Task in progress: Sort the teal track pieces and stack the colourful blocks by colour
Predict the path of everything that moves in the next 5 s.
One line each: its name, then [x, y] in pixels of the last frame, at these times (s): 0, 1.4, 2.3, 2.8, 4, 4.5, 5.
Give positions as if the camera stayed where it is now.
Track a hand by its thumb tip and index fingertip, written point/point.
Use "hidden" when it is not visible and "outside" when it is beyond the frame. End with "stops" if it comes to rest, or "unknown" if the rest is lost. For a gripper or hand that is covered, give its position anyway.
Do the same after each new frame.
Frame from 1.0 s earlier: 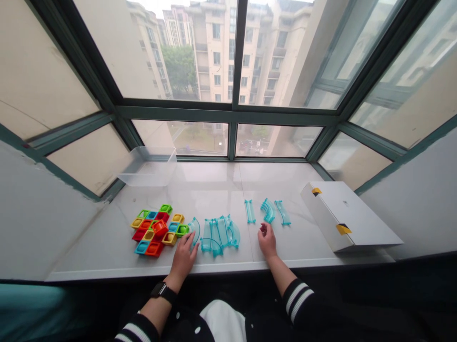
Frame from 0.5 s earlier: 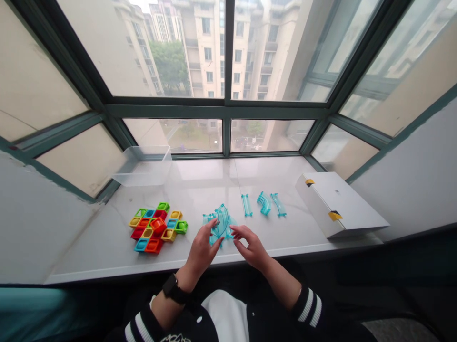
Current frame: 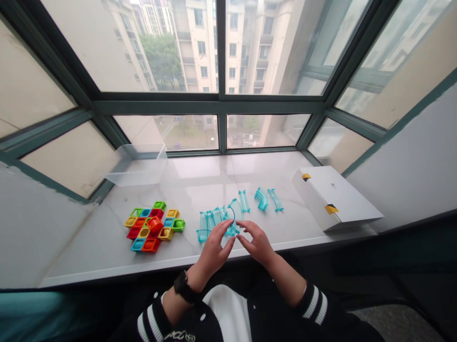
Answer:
curved teal track piece: [233, 217] [263, 191] [261, 196] stops
left hand: [232, 237]/[233, 221] [269, 209]/[266, 195] [264, 209]/[261, 197] [264, 210]/[261, 198] [197, 234]/[194, 225] [198, 233]/[198, 228] [196, 234]/[200, 231]
right hand: [239, 235]/[235, 222] [271, 203]/[265, 199] [266, 204]/[261, 201] [267, 204]/[261, 202] [248, 233]/[243, 225] [235, 239]/[231, 226] [231, 234]/[231, 226]

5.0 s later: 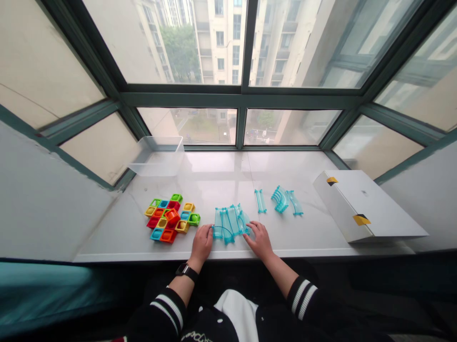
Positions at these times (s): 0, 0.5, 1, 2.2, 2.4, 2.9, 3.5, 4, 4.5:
wavy teal track piece: [241, 218] [241, 218] [241, 218] [244, 217] [244, 218] [248, 216] [249, 205] [250, 212] [246, 213]
left hand: [211, 229]/[215, 227] [211, 229]/[215, 228] [210, 229]/[214, 228] [214, 230]/[214, 224] [215, 230]/[214, 218] [218, 232]/[216, 223] [218, 232]/[216, 222] [216, 229]/[214, 221] [252, 233]/[248, 223]
right hand: [246, 233]/[246, 225] [247, 231]/[246, 231] [249, 230]/[247, 232] [254, 223]/[254, 229] [253, 225]/[253, 231] [258, 220]/[258, 226] [261, 215]/[258, 219] [263, 226]/[259, 226] [256, 229]/[254, 228]

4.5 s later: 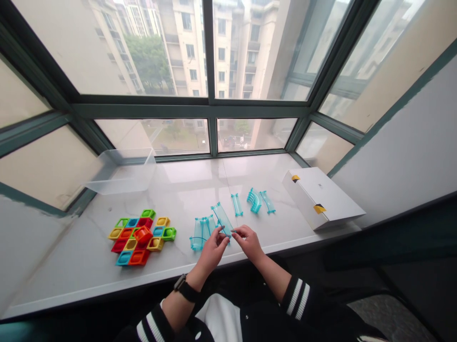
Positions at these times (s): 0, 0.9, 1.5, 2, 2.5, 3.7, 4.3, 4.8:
wavy teal track piece: [222, 219] [268, 206] [270, 200] stops
left hand: [228, 237]/[225, 228] [270, 225]/[266, 215] [258, 243]/[263, 234] [258, 244]/[263, 234] unknown
right hand: [233, 233]/[231, 233] [271, 226]/[274, 215] [276, 214]/[280, 207] [268, 208]/[271, 201] [268, 209]/[271, 202] [271, 219]/[278, 209] [267, 231]/[264, 224] [260, 232]/[258, 226]

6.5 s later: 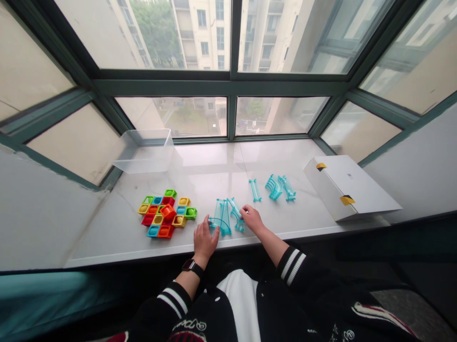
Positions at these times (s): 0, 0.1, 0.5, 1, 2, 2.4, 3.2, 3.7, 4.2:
straight teal track piece: [235, 209] [237, 208] [241, 204] [249, 212] [248, 209] [253, 204] [257, 188] stops
left hand: [216, 227]/[208, 216] [216, 227]/[208, 216] [216, 227]/[208, 216] [216, 227]/[208, 215] [246, 225]/[243, 216] [252, 219]/[249, 212] [261, 205]/[257, 195] stops
right hand: [242, 211]/[242, 215] [242, 210]/[243, 213] [248, 204]/[248, 207] [254, 220]/[254, 214] [255, 225]/[253, 214] [260, 219]/[258, 214] [265, 199]/[262, 196] stops

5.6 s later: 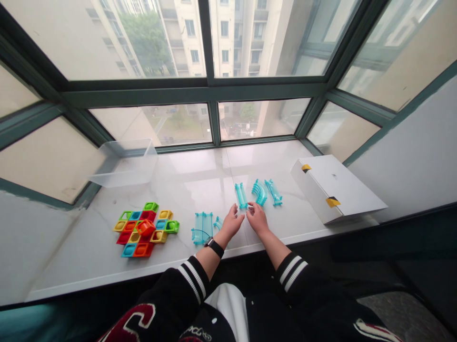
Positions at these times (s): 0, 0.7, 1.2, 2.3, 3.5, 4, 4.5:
curved teal track piece: [201, 237] [201, 237] [201, 237] [205, 235] [224, 220] stops
left hand: [245, 215]/[236, 203] [238, 218]/[236, 207] [189, 245]/[184, 233] [196, 245]/[199, 238] [221, 237]/[219, 232] [222, 235]/[220, 231] [223, 233]/[222, 231]
right hand: [248, 211]/[247, 205] [250, 217]/[250, 211] [228, 238]/[221, 234] [212, 246]/[208, 237] [233, 237]/[227, 222] [229, 239]/[225, 230] [232, 237]/[228, 231]

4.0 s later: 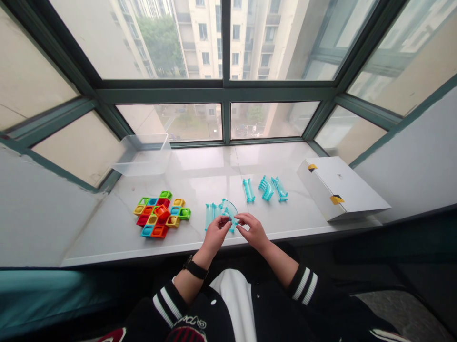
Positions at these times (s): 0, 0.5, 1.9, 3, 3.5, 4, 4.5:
curved teal track piece: [230, 210] [232, 209] [261, 197] [267, 185] stops
left hand: [231, 222]/[229, 219] [232, 220]/[230, 219] [261, 219]/[260, 204] [271, 201]/[268, 188] stops
right hand: [238, 225]/[234, 217] [241, 224]/[237, 218] [268, 211]/[264, 210] [275, 193]/[270, 191] [274, 193]/[270, 191] [275, 193]/[270, 190] [275, 194]/[270, 187]

